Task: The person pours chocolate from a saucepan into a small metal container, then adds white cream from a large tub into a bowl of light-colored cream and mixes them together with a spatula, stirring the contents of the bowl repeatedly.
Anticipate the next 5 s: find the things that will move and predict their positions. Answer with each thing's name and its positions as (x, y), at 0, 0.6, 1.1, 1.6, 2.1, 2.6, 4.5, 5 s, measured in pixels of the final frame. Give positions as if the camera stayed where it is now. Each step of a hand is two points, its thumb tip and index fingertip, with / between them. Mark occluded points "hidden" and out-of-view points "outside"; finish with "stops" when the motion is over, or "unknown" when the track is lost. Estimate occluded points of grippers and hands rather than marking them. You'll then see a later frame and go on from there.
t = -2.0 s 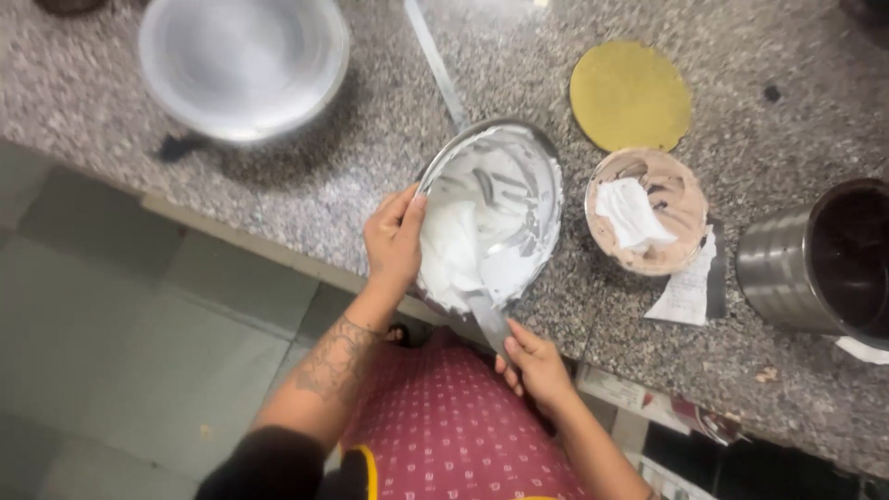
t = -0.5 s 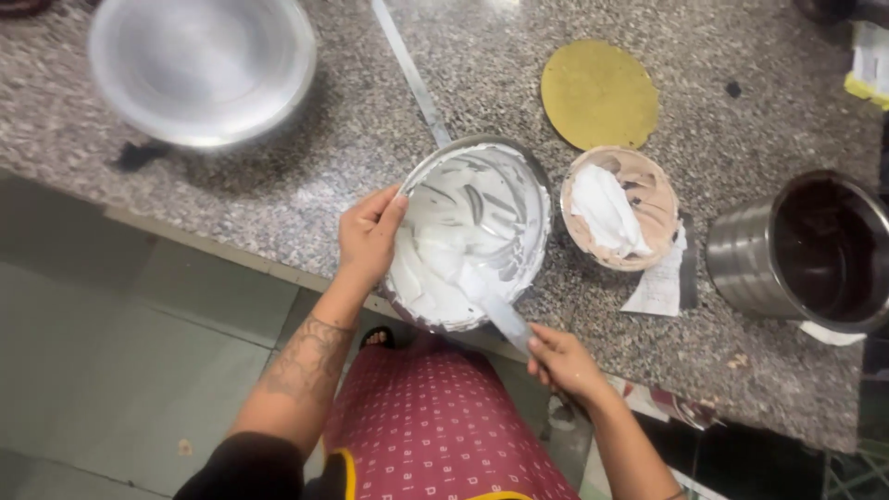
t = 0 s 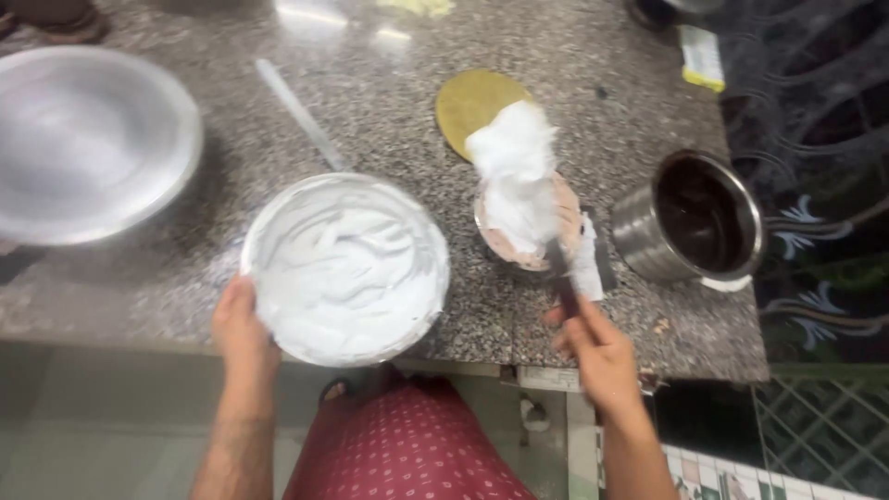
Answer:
large metal bowl of white cream: (346, 269) (359, 271) (303, 452) outside outside outside hidden hidden
black-handled metal spatula: (556, 261) (544, 273) (420, 348) (309, 416) outside outside outside outside
left hand: (248, 282)/(255, 265) (311, 344)/(321, 338) outside outside outside outside outside unknown

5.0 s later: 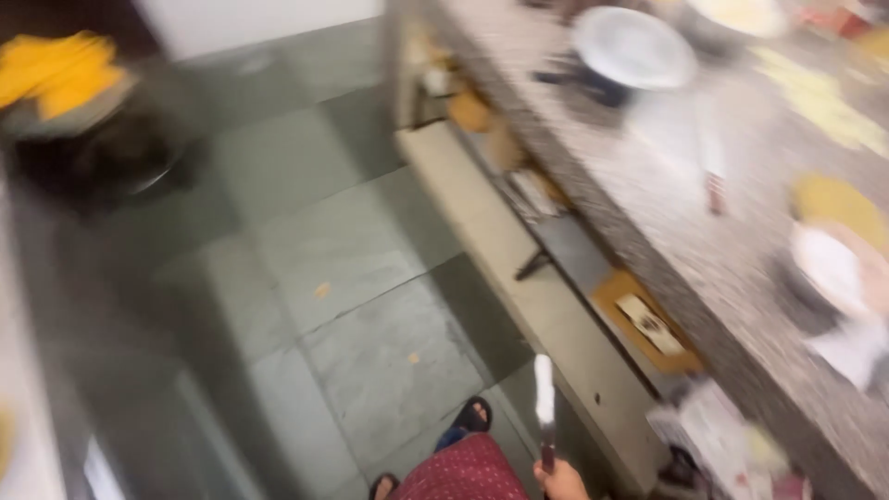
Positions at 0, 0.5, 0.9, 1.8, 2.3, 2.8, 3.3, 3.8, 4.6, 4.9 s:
black-handled metal spatula: (546, 431) (580, 389) (765, 283) outside (852, 258) (786, 275) (786, 279) (823, 282) (741, 261) (731, 264)
small bowl of beige cream: (840, 275) (840, 275) (840, 275) (819, 268) (759, 244) (769, 237) (774, 235) (781, 233) (765, 239) (778, 230)
right hand: (534, 463)/(536, 464) (588, 397)/(588, 379) (786, 348)/(771, 319) outside (843, 250)/(851, 244) (783, 276)/(783, 267) (780, 270)/(773, 263) (803, 281)/(798, 274) (762, 268)/(756, 263) (747, 273)/(742, 271)

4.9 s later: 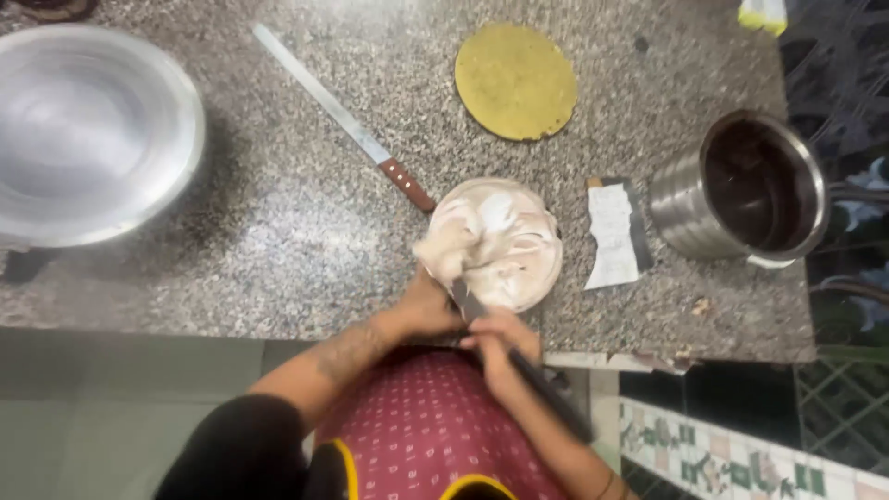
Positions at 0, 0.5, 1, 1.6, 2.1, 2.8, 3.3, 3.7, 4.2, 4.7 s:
black-handled metal spatula: (486, 326) (552, 320) (511, 318) (489, 329) (570, 286) (562, 286) (478, 317) (532, 313) (552, 321) (515, 320)
small bowl of beige cream: (495, 246) (479, 255) (490, 253) (495, 238) (477, 231) (467, 237) (469, 233) (481, 259) (479, 243) (482, 246)
left hand: (473, 331)/(467, 254) (450, 314)/(438, 244) (463, 341)/(455, 258) (473, 323)/(458, 245) (451, 332)/(412, 245) (436, 327)/(393, 241) (461, 327)/(446, 243) (456, 350)/(441, 262) (449, 306)/(432, 239) (449, 341)/(428, 251)
right hand: (506, 327)/(500, 323) (542, 329)/(535, 328) (516, 315)/(512, 309) (516, 335)/(513, 327) (548, 310)/(545, 305) (533, 304)/(528, 303) (511, 314)/(505, 311) (527, 308)/(526, 300) (537, 315)/(537, 306) (536, 314)/(538, 305)

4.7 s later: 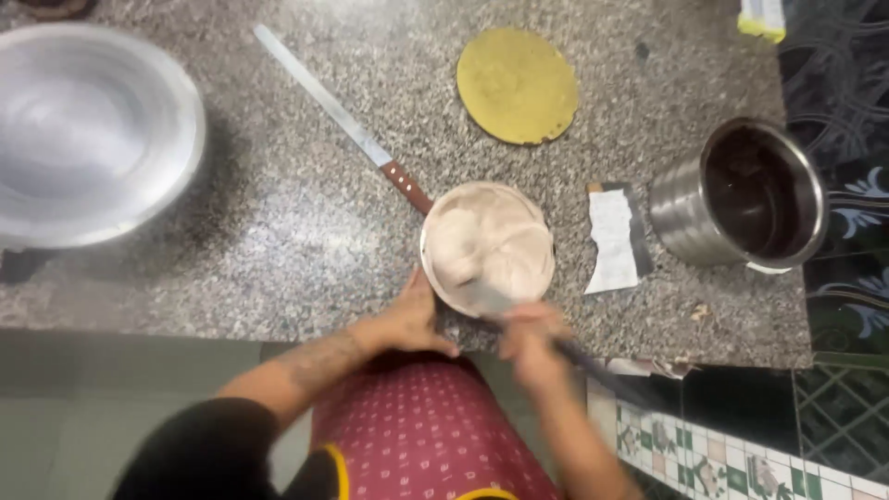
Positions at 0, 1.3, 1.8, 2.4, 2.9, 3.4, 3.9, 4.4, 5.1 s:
black-handled metal spatula: (521, 319) (484, 321) (583, 295) (524, 315) (548, 309) (532, 311) (525, 355) (542, 323) (615, 350)
small bowl of beige cream: (488, 250) (491, 236) (480, 243) (487, 239) (481, 243) (488, 236) (488, 232) (485, 229) (461, 202)
left hand: (455, 341)/(433, 252) (475, 322)/(468, 247) (441, 322)/(396, 238) (461, 337)/(440, 253) (454, 314)/(434, 242) (476, 308)/(464, 245) (495, 292)/(460, 240) (493, 289)/(461, 240) (402, 262)/(398, 250)
right hand: (542, 313)/(544, 304) (509, 317)/(497, 315) (574, 304)/(573, 300) (530, 309)/(528, 301) (537, 310)/(530, 311) (534, 313)/(527, 310) (557, 416)/(531, 393) (575, 349)/(580, 338) (664, 428)/(665, 408)

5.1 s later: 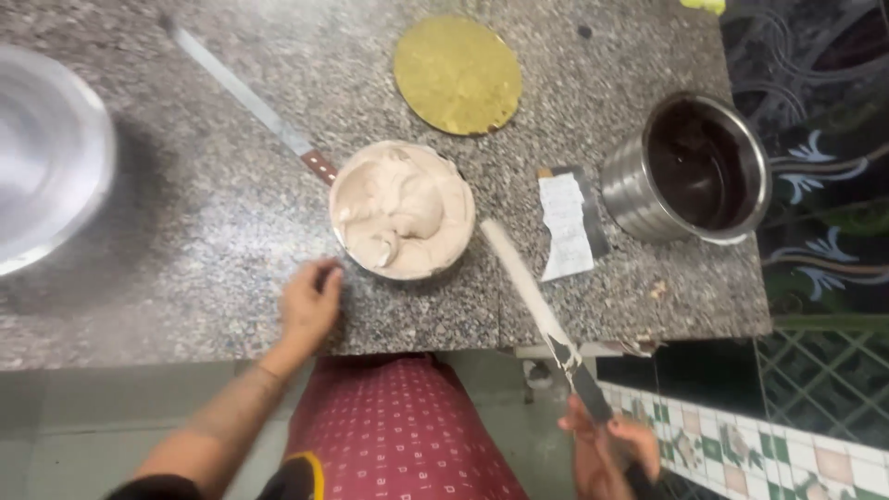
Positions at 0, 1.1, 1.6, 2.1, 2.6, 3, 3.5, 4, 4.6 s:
black-handled metal spatula: (563, 347) (476, 319) (475, 319) (437, 329) (467, 346) (454, 299) (527, 291) outside (478, 249)
small bowl of beige cream: (401, 210) (375, 203) (376, 202) (378, 204) (391, 216) stops
left hand: (345, 275)/(340, 263) (304, 263)/(315, 257) (316, 260)/(326, 257) (332, 275)/(346, 256) (341, 297)/(360, 279) (312, 280)/(327, 272) (312, 280)/(324, 269) (315, 275)/(329, 264) (366, 282)/(313, 219)
right hand: (613, 422)/(613, 401) (511, 330)/(507, 302) (500, 344)/(498, 316) (472, 355)/(470, 320) (488, 383)/(496, 351) (482, 352)/(476, 325) (569, 318)/(552, 286) (860, 300)/(845, 273) (497, 287)/(501, 272)

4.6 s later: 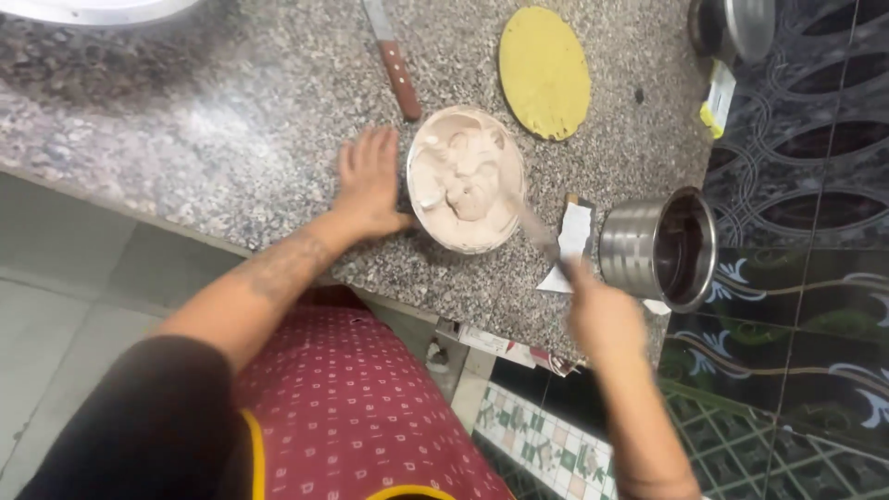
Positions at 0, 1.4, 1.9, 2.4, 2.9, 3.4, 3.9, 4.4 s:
black-handled metal spatula: (546, 243) (496, 284) (497, 278) (500, 274) (460, 281) (519, 264) (483, 259) (489, 271)
small bowl of beige cream: (465, 179) (457, 210) (456, 199) (446, 205) (450, 193) (456, 198) (463, 185) (475, 185)
left hand: (415, 224)/(394, 138) (423, 306)/(396, 206) (426, 276)/(412, 196) (408, 315)/(388, 211) (414, 275)/(401, 194) (416, 276)/(394, 180) (454, 254)/(395, 173) (446, 250)/(403, 175)
right hand: (554, 283)/(554, 270) (514, 301)/(505, 273) (514, 293)/(509, 287) (507, 299)/(501, 276) (502, 303)/(494, 281) (526, 293)/(520, 274) (499, 323)/(490, 283) (507, 315)/(497, 306)

